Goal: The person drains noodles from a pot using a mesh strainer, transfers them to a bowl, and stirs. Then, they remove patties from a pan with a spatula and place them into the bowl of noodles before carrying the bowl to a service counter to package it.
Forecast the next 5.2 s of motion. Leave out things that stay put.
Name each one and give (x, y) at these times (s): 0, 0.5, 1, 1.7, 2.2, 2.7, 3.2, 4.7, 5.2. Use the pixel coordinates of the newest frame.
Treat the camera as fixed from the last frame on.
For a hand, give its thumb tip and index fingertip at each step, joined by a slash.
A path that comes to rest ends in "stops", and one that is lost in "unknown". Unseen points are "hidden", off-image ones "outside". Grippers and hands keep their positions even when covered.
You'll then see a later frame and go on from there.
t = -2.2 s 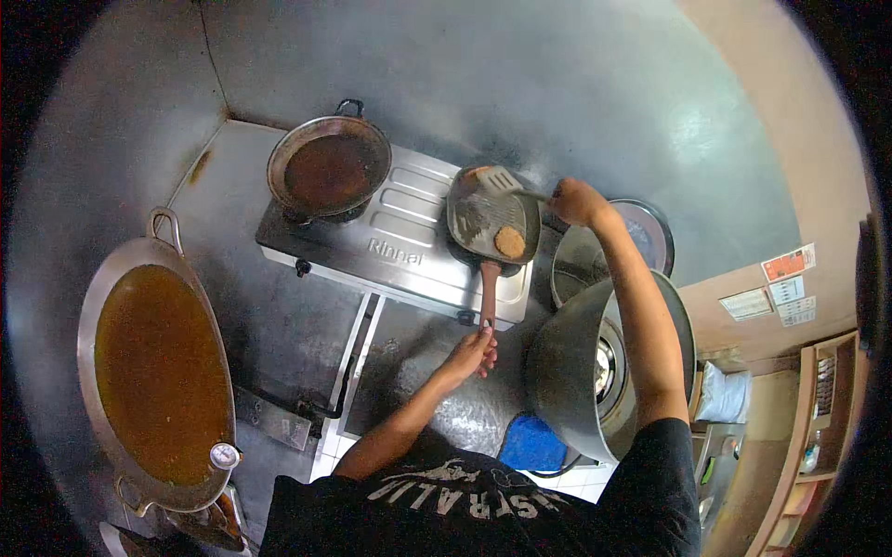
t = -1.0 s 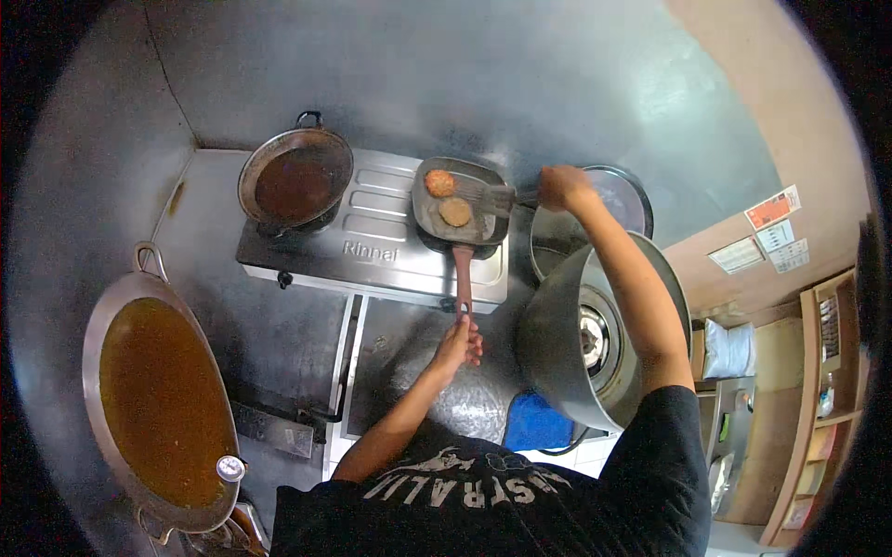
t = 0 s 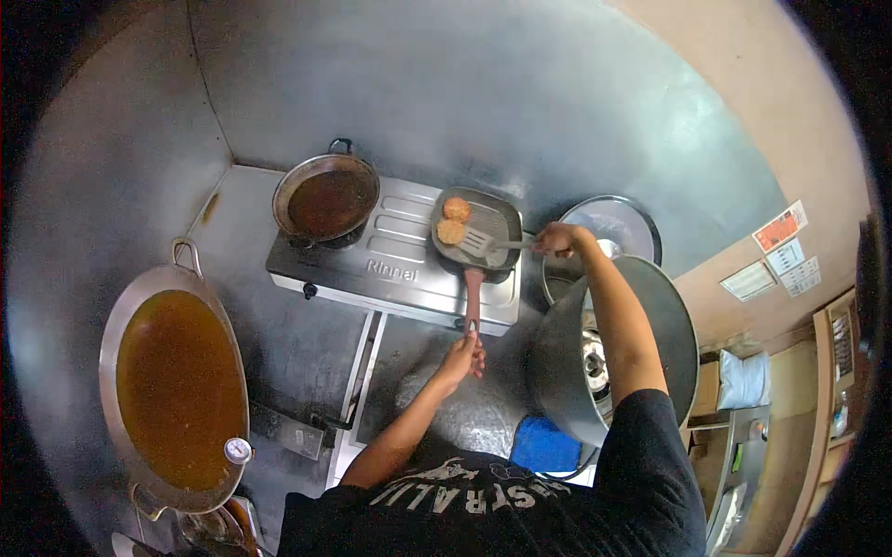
slotted spatula: (499, 245) (488, 207) (489, 222) (485, 221) (499, 239) (419, 298) (415, 282) hidden hidden
round browned patty: (456, 209) (456, 209) (456, 209) (454, 217) (462, 243) (462, 243) (462, 243) hidden hidden
round browned patty: (450, 231) (444, 222) (459, 238) (492, 247) (492, 247) (492, 247) (492, 247) hidden hidden
left hand: (474, 332)/(480, 347) (477, 332)/(482, 348) (476, 330)/(482, 346) (471, 329)/(478, 343) (466, 328)/(476, 341) (414, 469)/(418, 483) (376, 556)/outside outside outside
right hand: (538, 252)/(542, 256) (524, 217)/(528, 210) (513, 222)/(515, 220) (511, 230)/(515, 226) (520, 260)/(523, 257) (422, 338)/(426, 326) (400, 383)/(422, 353) outside outside

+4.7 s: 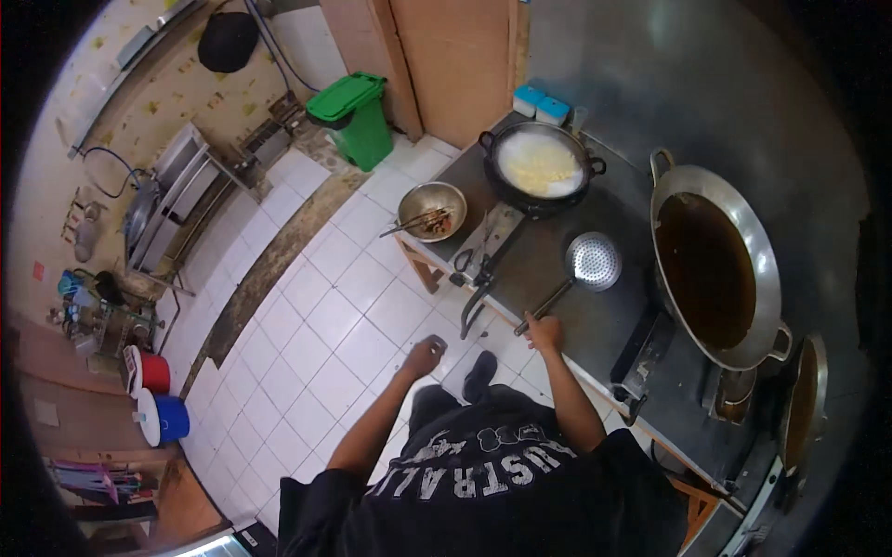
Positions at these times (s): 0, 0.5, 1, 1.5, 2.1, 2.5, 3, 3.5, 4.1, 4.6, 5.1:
long-handled metal strainer: (581, 272) (576, 274) (584, 142) (571, 174) (535, 174) (529, 172) (529, 174) (523, 170) (522, 175) (528, 174) (529, 170)
steel mixing bowl: (432, 212) (432, 212) (432, 212) (432, 212) (432, 212) (432, 212) (430, 214) (433, 212) (436, 201) (458, 196) (464, 197)
yellow noodles: (538, 167) (538, 167) (538, 167) (538, 167) (527, 165) (522, 163) (523, 164) (517, 160) (517, 166) (523, 163) (524, 160)
metal tongs: (411, 223) (411, 223) (411, 223) (411, 223) (411, 223) (411, 223) (407, 224) (411, 222) (409, 211) (427, 204) (432, 207)
left hand: (444, 348)/(443, 346) (462, 294)/(459, 301) (464, 316)/(449, 310) (414, 309)/(417, 316) (411, 260)/(411, 253) (411, 252)/(412, 245) (404, 235)/(406, 240) (415, 237)/(412, 238) (417, 230)/(424, 221) (437, 223)/(444, 212) (443, 223)/(450, 215)
right hand: (527, 311)/(528, 332) (555, 352)/(555, 358) (605, 204)/(615, 200) (598, 206)/(606, 215) (568, 209)/(571, 217) (559, 213)/(561, 223) (560, 214)/(563, 225) (549, 217)/(552, 227) (556, 217)/(553, 223) (562, 217)/(558, 222) (567, 213)/(562, 219)

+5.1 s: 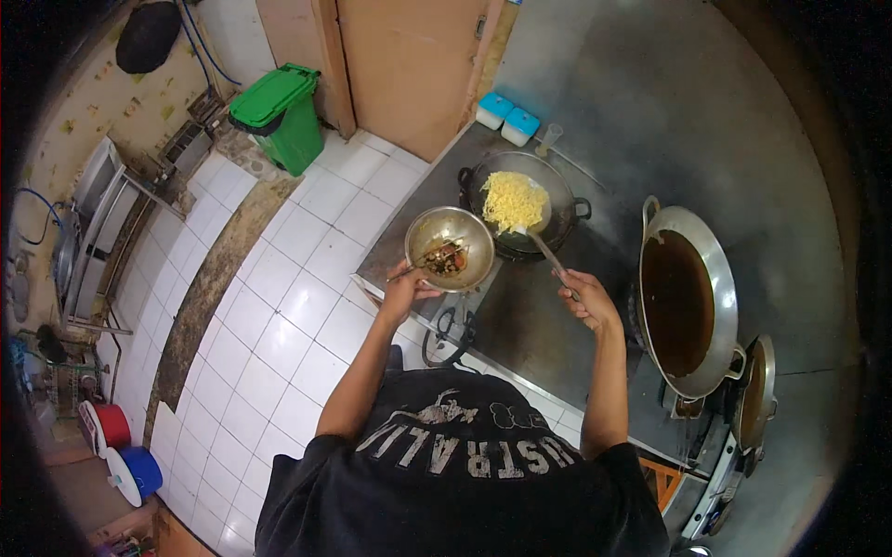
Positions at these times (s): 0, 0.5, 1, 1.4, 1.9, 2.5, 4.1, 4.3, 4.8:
long-handled metal strainer: (524, 220) (528, 220) (526, 225) (499, 245) (517, 227) (573, 223) (561, 186) (551, 188) (573, 199)
steel mixing bowl: (449, 249) (450, 248) (449, 249) (447, 240) (464, 244) (504, 219) (509, 217) (504, 211) (457, 243)
yellow noodles: (513, 201) (516, 201) (515, 204) (481, 227) (473, 237) (512, 216) (514, 219) (506, 212) (462, 238)
metal tongs: (417, 267) (418, 264) (414, 265) (418, 258) (425, 252) (458, 218) (469, 208) (461, 207) (418, 250)
left hand: (423, 274)/(428, 261) (423, 270)/(427, 261) (423, 272)/(427, 261) (432, 263)/(433, 260) (438, 259)/(439, 270) (469, 229)/(465, 237) (474, 220)/(469, 226) (466, 218)/(462, 227) (418, 261)/(421, 267)
right hand: (565, 273)/(557, 276) (569, 272)/(562, 276) (577, 286)/(571, 289) (551, 312)/(548, 319) (559, 325)/(568, 301) (589, 295)/(586, 290) (601, 285)/(598, 271) (586, 299)/(598, 275) (590, 259)/(598, 246)

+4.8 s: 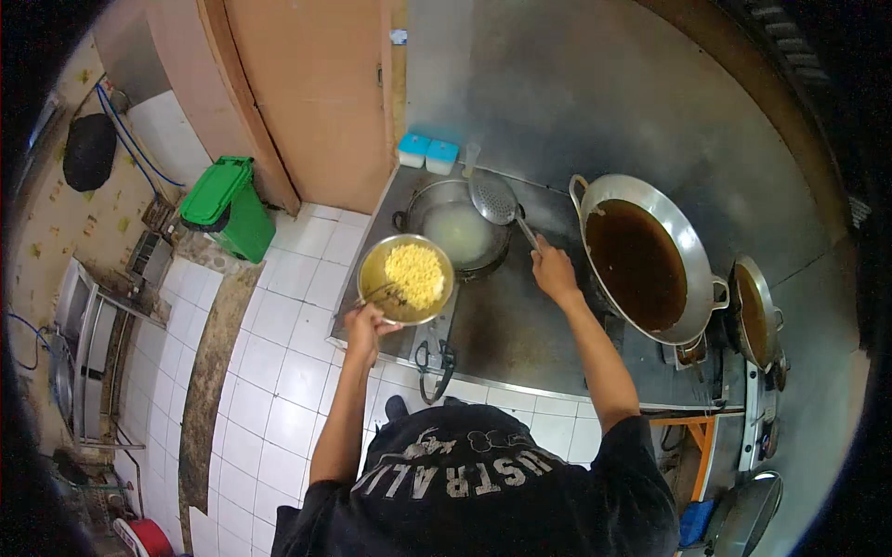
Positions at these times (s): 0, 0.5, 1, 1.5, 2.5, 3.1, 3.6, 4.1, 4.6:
long-handled metal strainer: (502, 205) (486, 227) (470, 243) (463, 242) (469, 215) (444, 220) (447, 220) (449, 222) (457, 221)
steel mixing bowl: (406, 280) (401, 304) (401, 306) (399, 303) (418, 269) (424, 257) (423, 258) stops
yellow noodles: (414, 274) (409, 298) (409, 300) (407, 297) (423, 267) (429, 254) (428, 255) (423, 255) (420, 258)
metal tongs: (371, 297) (365, 332) (364, 333) (363, 330) (382, 287) (389, 278) stops
left hand: (378, 307)/(382, 311) (377, 340)/(380, 330) (378, 341)/(381, 331) (377, 339)/(380, 330) (392, 294)/(393, 307) (401, 284)/(400, 294) stops
right hand: (535, 254)/(540, 239) (523, 253)/(521, 245) (517, 261)/(511, 256) (513, 269)/(507, 264) (522, 281)/(518, 268) (522, 303)/(515, 271) (524, 300)/(518, 268) (524, 299)/(519, 270) (523, 290)/(521, 268)

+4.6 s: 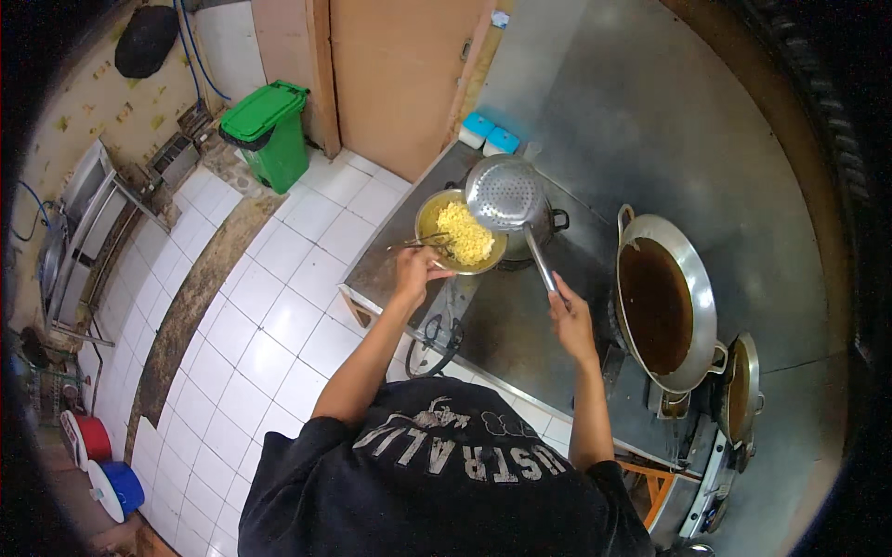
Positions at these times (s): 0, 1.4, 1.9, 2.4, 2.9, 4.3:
long-handled metal strainer: (513, 209) (519, 220) (542, 213) (509, 234) (505, 232) (501, 209)
steel mixing bowl: (460, 233) (433, 240) (426, 245) (426, 246) (425, 246) (465, 229)
yellow noodles: (464, 233) (439, 240) (433, 243) (432, 242) (431, 246) (466, 230)
metal tongs: (421, 242) (388, 256) (383, 262) (380, 261) (382, 263) (425, 238)
left hand: (432, 252)/(432, 261) (401, 264)/(401, 269) (394, 270)/(395, 275) (393, 270)/(393, 273) (392, 270)/(392, 277) (435, 247)/(435, 254)
right hand: (555, 294)/(558, 273) (531, 289)/(534, 283) (566, 260)/(570, 252) (548, 272)/(545, 266) (546, 277)/(540, 271) (557, 305)/(559, 278)

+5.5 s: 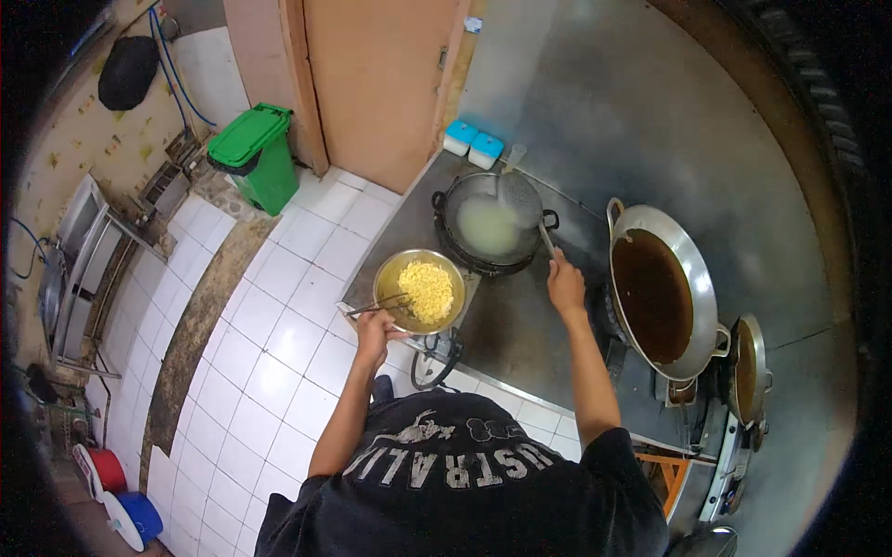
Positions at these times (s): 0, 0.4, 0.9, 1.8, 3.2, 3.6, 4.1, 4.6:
long-handled metal strainer: (527, 210) (504, 235) (495, 237) (499, 209) (494, 227) stops
steel mixing bowl: (420, 291) (420, 286) (422, 285) (455, 247) (472, 299) (474, 313) (472, 335) (505, 361)
yellow noodles: (425, 290) (427, 284) (429, 284) (460, 248) (491, 286) (484, 310) (485, 333) (515, 374)
metal tongs: (378, 305) (377, 300) (379, 299) (416, 257) (435, 299) (503, 302) (518, 345) (533, 391)
left hand: (389, 316)/(394, 312) (389, 312)/(391, 311) (390, 311)/(391, 310) (423, 265)/(423, 273) (435, 319)/(442, 312) (444, 334)/(445, 335) (441, 355)/(447, 347) (466, 366)/(470, 361)
right hand: (552, 264)/(558, 249) (547, 265)/(544, 262) (542, 273)/(536, 270) (558, 287)/(554, 267) (439, 311)/(437, 288) (508, 302)/(509, 295) (551, 361)/(546, 348) (539, 404)/(538, 403)

